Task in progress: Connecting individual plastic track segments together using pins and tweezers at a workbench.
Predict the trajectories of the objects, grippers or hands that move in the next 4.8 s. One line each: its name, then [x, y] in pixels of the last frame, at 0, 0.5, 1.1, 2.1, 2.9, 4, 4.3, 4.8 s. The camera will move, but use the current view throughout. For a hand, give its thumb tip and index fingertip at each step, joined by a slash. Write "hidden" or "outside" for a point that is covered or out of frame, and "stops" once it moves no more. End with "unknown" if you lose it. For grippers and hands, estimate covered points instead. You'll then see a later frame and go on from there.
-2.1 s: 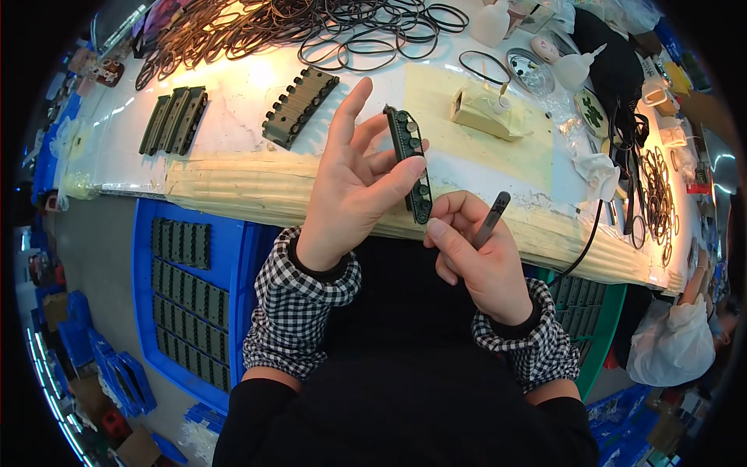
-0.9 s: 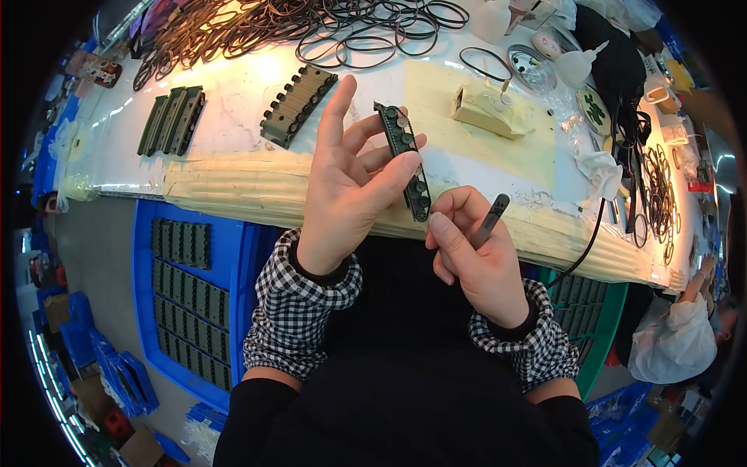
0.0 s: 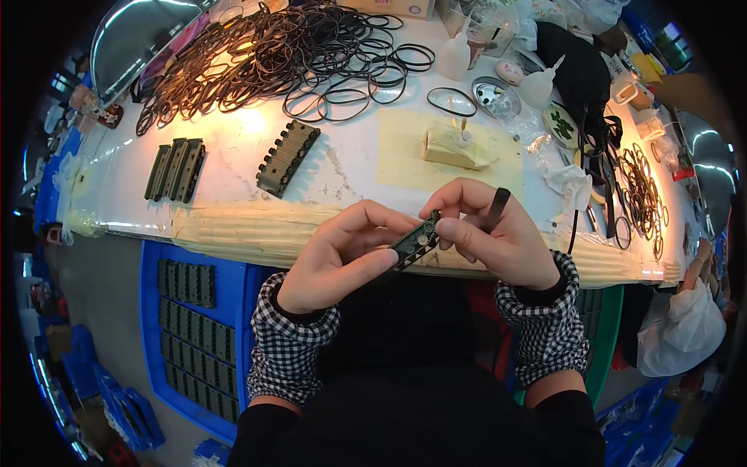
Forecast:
green toy tank chassis with tracks: [411, 244] [397, 234] [397, 244] [394, 256] [374, 229] [377, 234] [378, 231] [376, 226]
metal tweezers: [490, 217] [475, 229] [481, 247] [478, 253] [486, 271] [479, 270] [476, 269] [469, 254]
left hand: [394, 257]/[409, 215] [404, 244]/[402, 218] [408, 251]/[402, 231] [404, 257]/[393, 244] [386, 238]/[370, 229] [397, 241]/[381, 229] [397, 242]/[386, 228] [391, 236]/[379, 226]
right hand: [442, 225]/[428, 217] [434, 230]/[430, 217] [446, 248]/[436, 230] [436, 257]/[430, 246] [543, 288]/[456, 252] [426, 266]/[417, 241] [426, 265]/[418, 244] [426, 246]/[426, 228]

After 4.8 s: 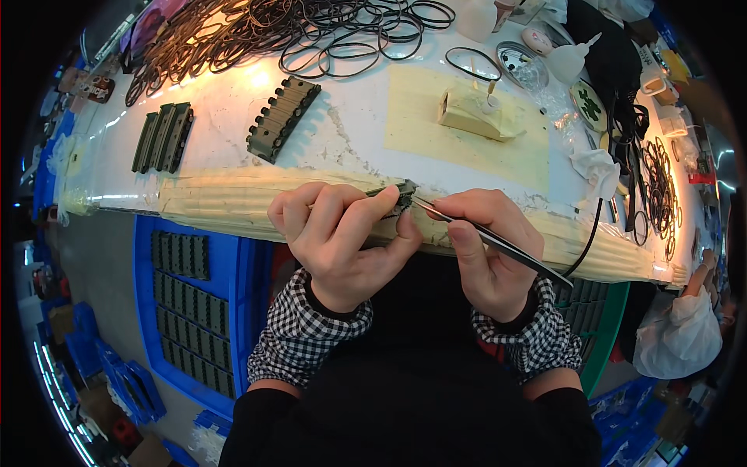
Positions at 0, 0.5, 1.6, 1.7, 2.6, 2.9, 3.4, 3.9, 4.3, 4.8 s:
green toy tank chassis with tracks: [385, 198] [388, 200] [418, 148] [418, 147] [421, 147] [421, 148] [421, 147] [428, 149] [449, 164] [449, 176]
metal tweezers: [493, 239] [470, 271] [574, 165] [569, 156] [562, 143] [565, 145] [562, 149] [571, 133] [613, 156] [568, 154]
thin glue applicator needle: [490, 89] [490, 89] [490, 132] [490, 132] [519, 88] [496, 122] [491, 125] [521, 86] [531, 127] [492, 128]
left hand: [402, 210]/[389, 199] [407, 213]/[390, 195] [427, 166]/[434, 144] [427, 166]/[434, 144] [428, 169]/[436, 147] [430, 169]/[438, 146] [430, 169]/[438, 146] [426, 168]/[430, 145] [416, 147]/[416, 132] [411, 152]/[419, 145]
right hand: [444, 226]/[444, 205] [424, 235]/[431, 218] [519, 106]/[510, 108] [514, 103]/[504, 107] [531, 84]/[540, 85] [523, 95]/[507, 105] [515, 96]/[504, 107] [533, 78]/[538, 81] [551, 114]/[550, 107] [509, 114]/[509, 113]

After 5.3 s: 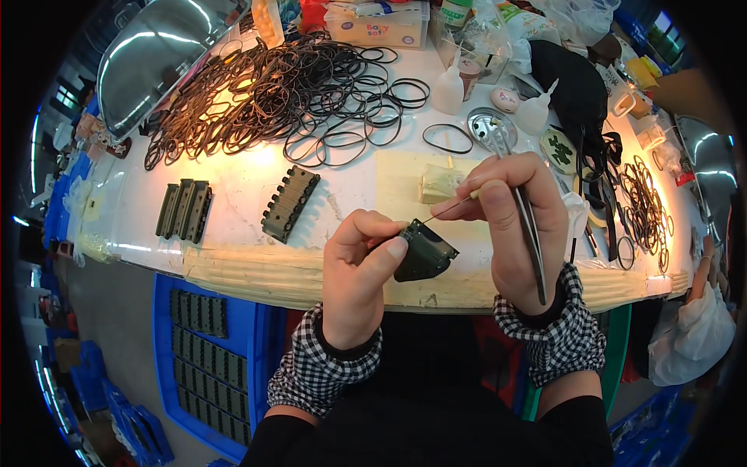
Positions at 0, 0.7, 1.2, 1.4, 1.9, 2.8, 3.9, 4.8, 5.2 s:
green toy tank chassis with tracks: [421, 252] [388, 240] [397, 266] [397, 265] stops
metal tweezers: [524, 212] [500, 227] [492, 270] [491, 269] [493, 266] [493, 269] [525, 199] [513, 223] [507, 233]
thin glue applicator needle: [456, 204] [453, 171] [453, 171] [453, 171] [453, 171] [453, 171] [453, 171] [451, 210] [449, 228]
left hand: [398, 244]/[393, 229] [396, 256]/[393, 241] [411, 279]/[408, 264] [409, 276]/[405, 265] [409, 278]/[408, 268] stops
right hand: [481, 184]/[476, 184] [455, 210]/[464, 162] [444, 285]/[446, 263] [442, 284]/[446, 264] [438, 275]/[445, 266] [437, 277]/[446, 266] [483, 162]/[489, 154] unknown

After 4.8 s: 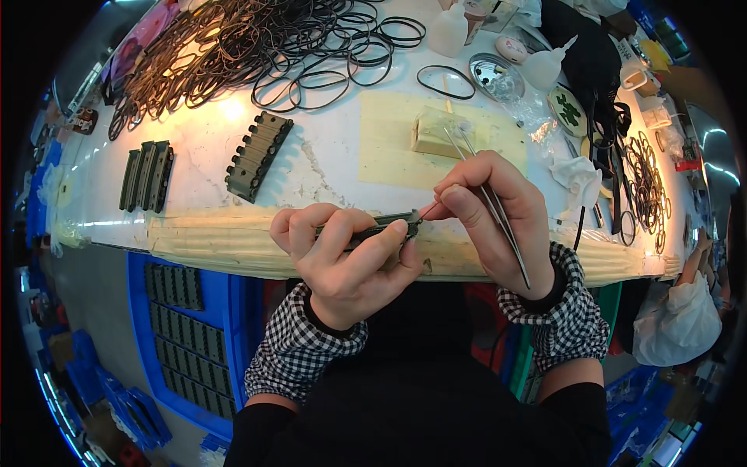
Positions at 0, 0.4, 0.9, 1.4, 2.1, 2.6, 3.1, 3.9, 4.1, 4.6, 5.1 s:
metal tweezers: [533, 184] [525, 196] [528, 165] [501, 248] [504, 243] [508, 243] [506, 236] [505, 246] [479, 301] [526, 248] [506, 243]
thin glue applicator needle: [457, 162] [454, 183] [471, 129] stops

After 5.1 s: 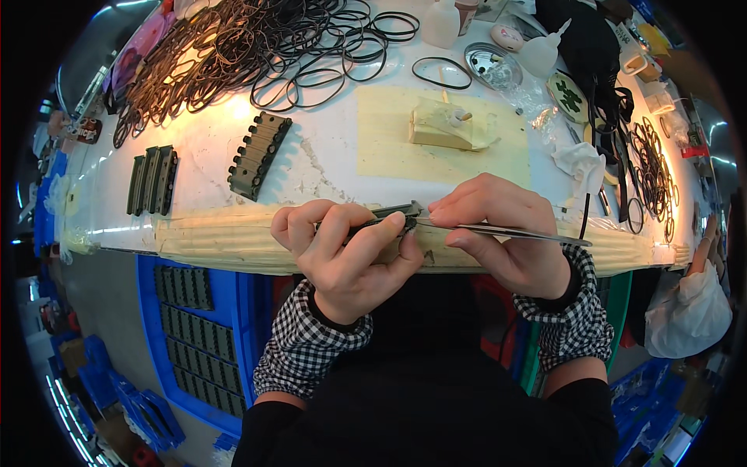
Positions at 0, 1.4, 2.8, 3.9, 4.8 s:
green toy tank chassis with tracks: [378, 218] [407, 270] [409, 261] [404, 262] [375, 199]
metal tweezers: [507, 231] [488, 220] [493, 218] [490, 218] [506, 197]
left hand: [402, 231]/[400, 225] [409, 271]/[402, 244] [399, 263]/[403, 232] [394, 271]/[404, 231] [370, 224]/[363, 169]
right hand: [445, 244]/[442, 221] [444, 236]/[448, 221] [448, 235]/[444, 216] [445, 239]/[443, 219] [463, 197]/[458, 180]

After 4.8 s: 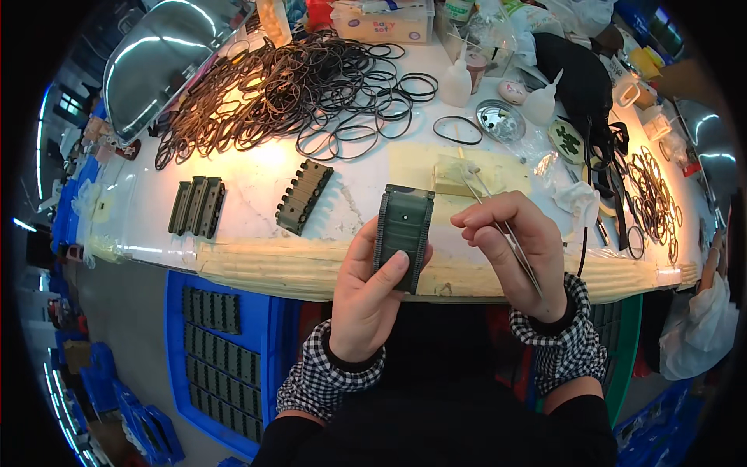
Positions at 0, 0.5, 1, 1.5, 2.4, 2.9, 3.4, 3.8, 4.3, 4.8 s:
green toy tank chassis with tracks: [403, 237] [400, 236] [391, 230] [387, 231] [400, 233] [348, 238] [384, 245] [412, 263] [425, 250] [343, 233]
metal tweezers: [505, 231] [491, 249] [462, 286] [461, 274] [467, 275] [475, 280] [460, 281] [473, 270] [480, 271] [467, 283]
left hand: [398, 256]/[392, 212] [405, 260]/[385, 207] [397, 262]/[374, 204] [399, 273]/[362, 213] [403, 271]/[385, 209] [353, 250]/[359, 231] [382, 252]/[393, 228] [415, 275]/[416, 248] [409, 262]/[392, 230] [320, 264]/[312, 254]
right hand: [472, 232]/[467, 220] [448, 251]/[456, 237] [421, 284]/[438, 274] [418, 264]/[436, 261] [424, 282]/[444, 266] [438, 271]/[448, 264] [436, 277]/[430, 272] [426, 278]/[443, 251] [435, 260]/[453, 261] [418, 290]/[442, 280]

